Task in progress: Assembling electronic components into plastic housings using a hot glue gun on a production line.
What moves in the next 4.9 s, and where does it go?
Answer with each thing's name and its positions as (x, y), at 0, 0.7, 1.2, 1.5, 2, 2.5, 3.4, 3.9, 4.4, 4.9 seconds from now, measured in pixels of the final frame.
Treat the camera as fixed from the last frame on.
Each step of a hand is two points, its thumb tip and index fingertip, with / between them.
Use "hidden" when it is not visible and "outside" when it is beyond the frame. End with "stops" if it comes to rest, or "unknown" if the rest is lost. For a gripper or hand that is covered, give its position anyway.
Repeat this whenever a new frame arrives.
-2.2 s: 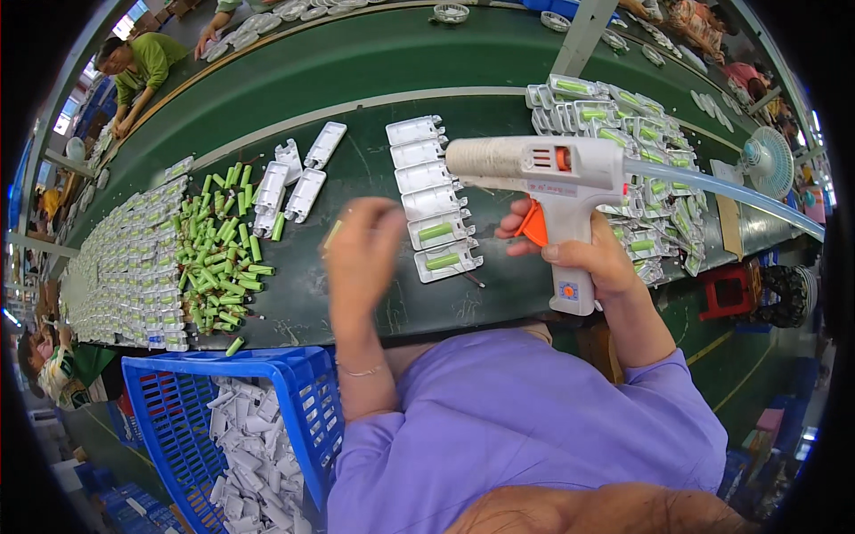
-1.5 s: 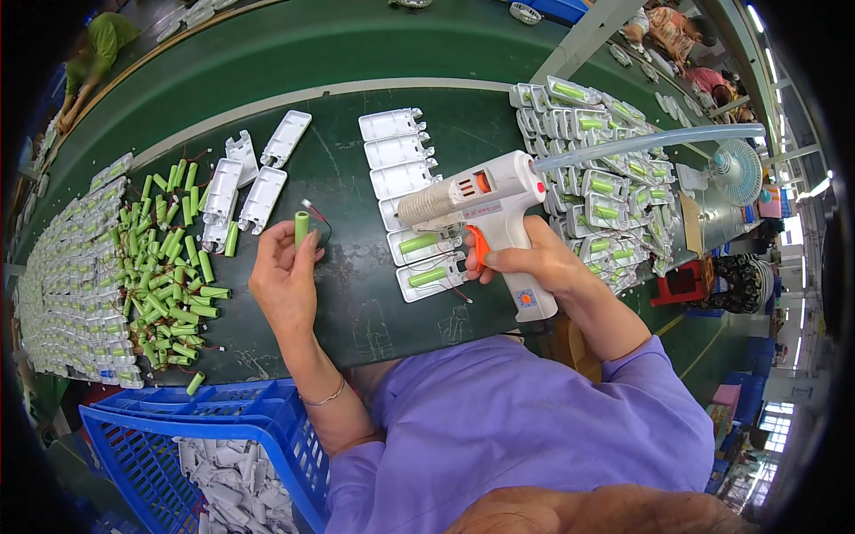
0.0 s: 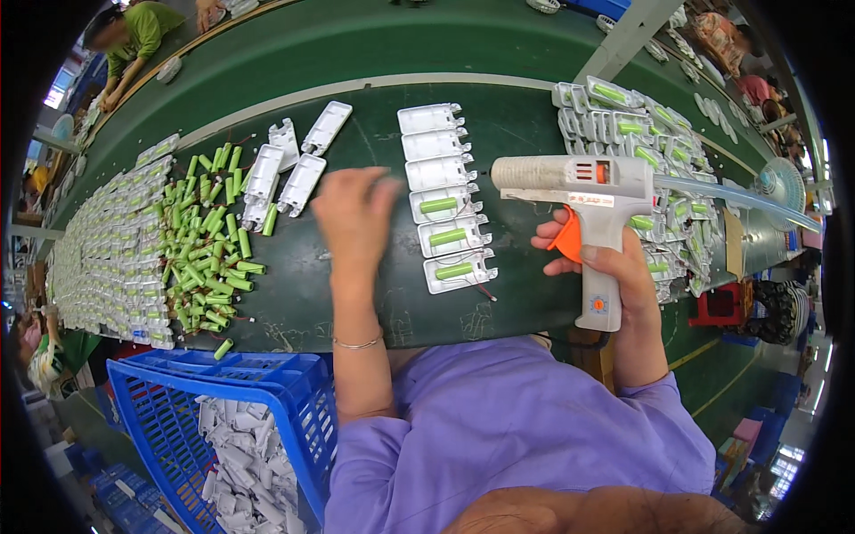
white hot glue gun: (597, 200) (588, 197) (559, 180) (508, 161) (534, 161) (571, 159) (577, 169) (585, 188) (608, 207) (601, 205)
green battery with wires: (270, 219) (318, 254) (321, 248) (310, 219) (364, 173) (434, 175) stops
left hand: (387, 186)/(377, 179) (318, 250)/(326, 232) (322, 252)/(311, 245) (317, 221)/(304, 212) (366, 179)/(357, 172) (428, 180)/(426, 169) (281, 246)/(252, 241) (213, 95)/(202, 105) (206, 369)/(176, 335) (270, 276)/(258, 278)
right hand: (594, 248)/(561, 210) (586, 247)/(553, 211) (556, 231)/(525, 198) (502, 212)/(487, 196) (526, 208)/(509, 191) (565, 206)/(538, 179) (579, 218)/(545, 187) (590, 246)/(546, 206) (607, 261)/(570, 221) (603, 258)/(564, 222)

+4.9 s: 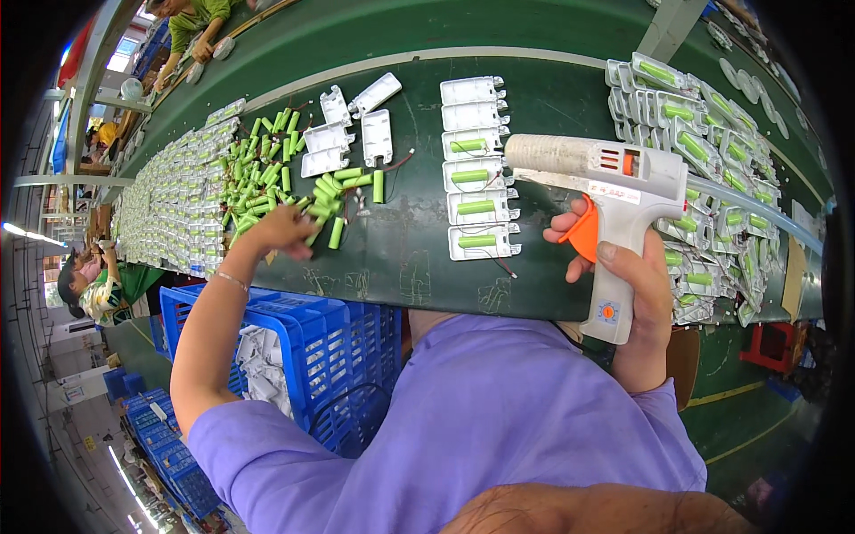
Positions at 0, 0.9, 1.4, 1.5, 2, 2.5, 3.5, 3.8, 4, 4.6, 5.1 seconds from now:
white hot glue gun: (619, 187) (618, 180) (518, 108) (517, 106) (543, 110) (581, 105) (524, 81) (508, 77) (524, 81) (572, 79) (555, 82)
green battery with wires: (378, 187) (400, 184) (368, 114) (371, 114) (427, 112) (476, 121) (467, 120) stops
green battery with wires: hidden hidden hidden hidden hidden hidden (334, 132) (340, 115) (366, 97) (467, 91) (468, 97)
left hand: (318, 229)/(308, 230) (398, 192)/(386, 184) (370, 120)/(362, 108) (372, 118)/(365, 109) (430, 115)/(423, 107) (470, 128)/(466, 118) (344, 139)/(337, 137) (349, 121)/(339, 110) (373, 105)/(365, 93) (462, 98)/(462, 88) (451, 97)/(454, 87)
right hand: (610, 245)/(580, 203) (602, 238)/(581, 197) (506, 154)/(503, 147) (504, 149)/(503, 147) (528, 148)/(526, 138) (567, 144)/(553, 123) (509, 118)/(502, 113) (494, 117)/(492, 123) (509, 118)/(508, 119) (553, 108)/(546, 99) (539, 116)/(529, 103)

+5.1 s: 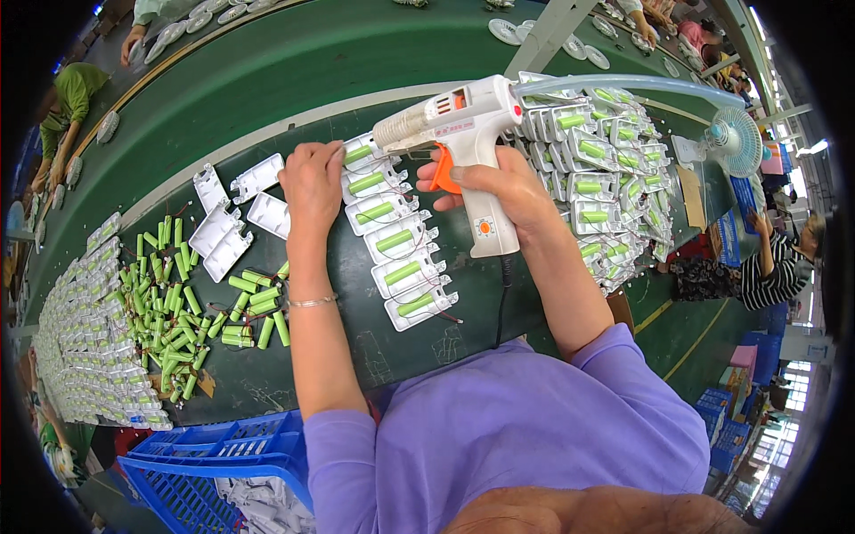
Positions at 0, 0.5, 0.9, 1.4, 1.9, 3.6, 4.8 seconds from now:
white hot glue gun: (464, 127) (445, 135) (441, 137) (434, 130) (448, 138) (458, 163) (479, 194)
left hand: (339, 157)/(339, 146) (329, 179)/(341, 156) (330, 179)/(343, 156) (331, 178)/(345, 156) (333, 175)/(345, 151) (349, 211)/(359, 182) (349, 232)/(359, 209)
right hand: (458, 169)/(435, 152) (436, 181)/(425, 173) (434, 181)/(424, 173) (426, 173)/(418, 168) (447, 188)/(427, 170) (455, 209)/(440, 193) (484, 250)/(466, 229)

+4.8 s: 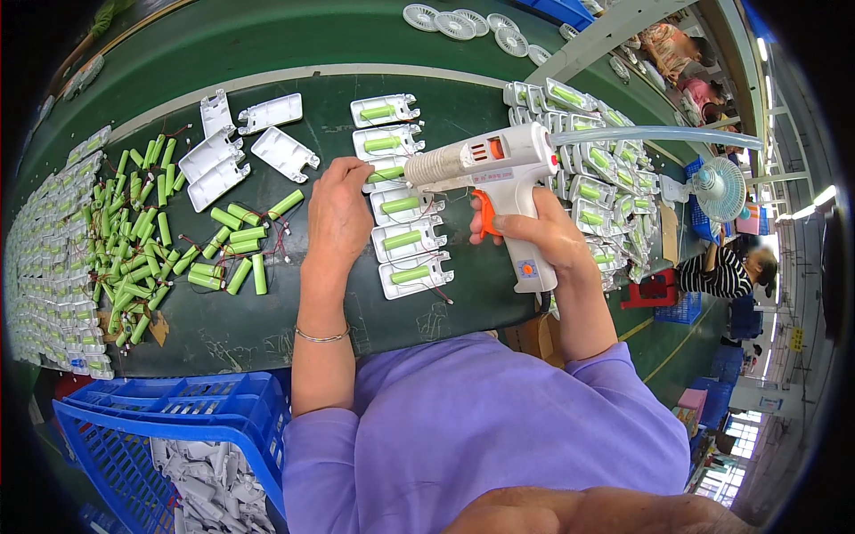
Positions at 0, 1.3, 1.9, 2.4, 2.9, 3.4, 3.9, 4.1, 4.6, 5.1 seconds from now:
white hot glue gun: (500, 171) (521, 217) (514, 203) (512, 210) (522, 249) (522, 244) (516, 240) (534, 251) (531, 282) (529, 274)
left hand: (352, 189)/(368, 168) (372, 220)/(385, 198) (372, 223)/(386, 203) (370, 222)/(385, 202) (368, 255)/(382, 235) (369, 253)/(384, 238) (370, 256)/(384, 236) (368, 256)/(383, 236) (384, 302)/(379, 277) (394, 299)/(385, 276)
right hand: (498, 223)/(478, 204) (527, 276)/(502, 228) (514, 257)/(493, 225) (518, 267)/(489, 230) (529, 304)/(506, 270) (524, 298)/(502, 253) (523, 294)/(495, 256) (545, 305)/(516, 262) (541, 332)/(516, 296) (532, 326)/(510, 284)

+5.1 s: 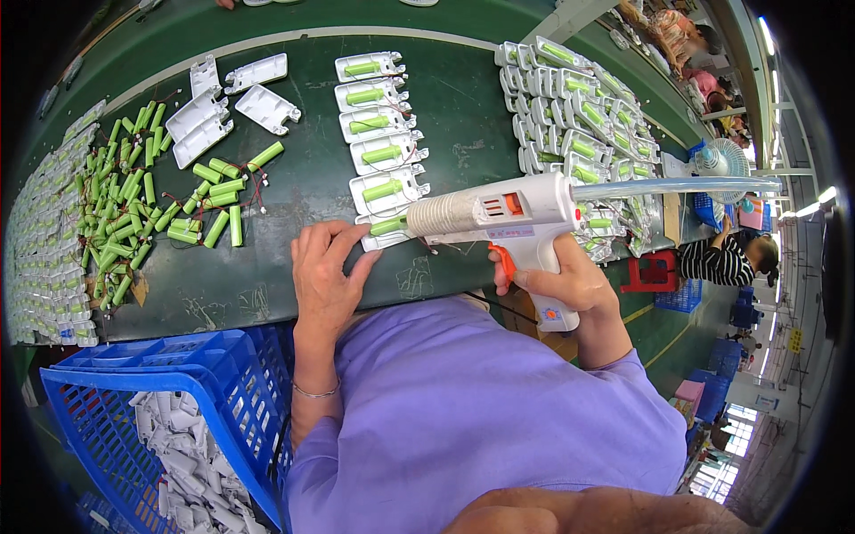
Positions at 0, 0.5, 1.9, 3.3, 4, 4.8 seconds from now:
white hot glue gun: (516, 224) (507, 227) (606, 255) (665, 295) (667, 265) (671, 295)
green battery with wires: (382, 155) (382, 155) (382, 155) (382, 155) (370, 154) (637, 96)
green battery with wires: (369, 124) (369, 124) (369, 124) (369, 124) (343, 124) (634, 73)
green battery with wires: (365, 96) (365, 96) (334, 88) hidden hidden hidden
pair of white plastic housings: (381, 139) (381, 139) (381, 139) (381, 139) (369, 137) (637, 86)
left hand: (374, 254)/(364, 229) (373, 253)/(364, 226) (328, 72)/(322, 68) (549, 36)/(550, 28) (336, 143)/(328, 137) (631, 77)/(624, 71)
right hand: (519, 280)/(496, 236) (520, 283)/(490, 229) (600, 302)/(587, 241) (652, 327)/(649, 281) (656, 299)/(647, 251) (661, 322)/(655, 279)

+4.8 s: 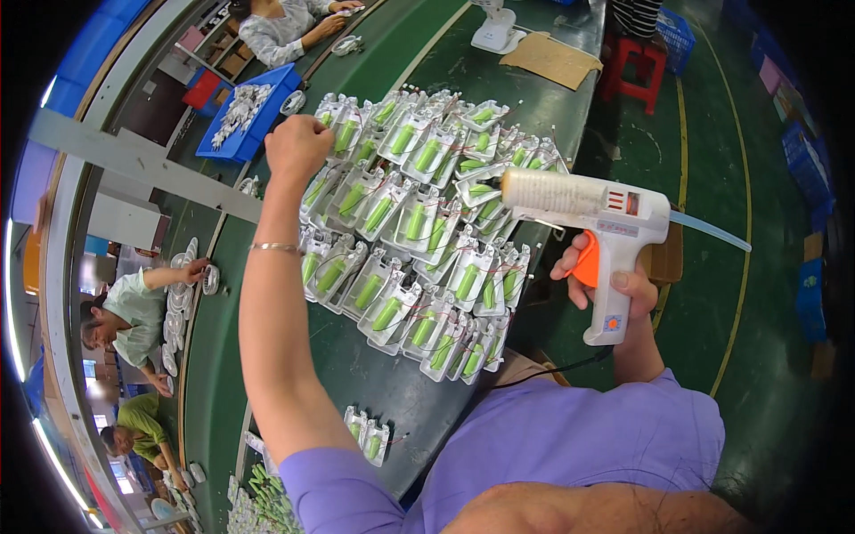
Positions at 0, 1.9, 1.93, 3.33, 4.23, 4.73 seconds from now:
white hot glue gun: (611, 222) (549, 213) (553, 210) (517, 268) (393, 371) (427, 341)
pair of white housings with green batteries: (366, 435) (283, 351) (277, 337) hidden hidden hidden
bunch of empty white housings: (266, 453) (266, 453) (266, 453) (266, 453) (271, 416) (327, 353)
empty white plastic housing: (285, 440) (285, 440) (285, 440) (285, 440) (309, 405) (381, 326)
left hand: (325, 135)/(322, 136) (277, 370)/(270, 372) (271, 357)/(264, 359) (213, 400)/(208, 395) (300, 409)/(278, 401) (355, 342)/(337, 336)
right hand: (627, 280)/(577, 234) (575, 272)/(518, 234) (576, 271)/(520, 233) (557, 329)/(499, 293) (428, 419)/(394, 381) (462, 391)/(421, 351)

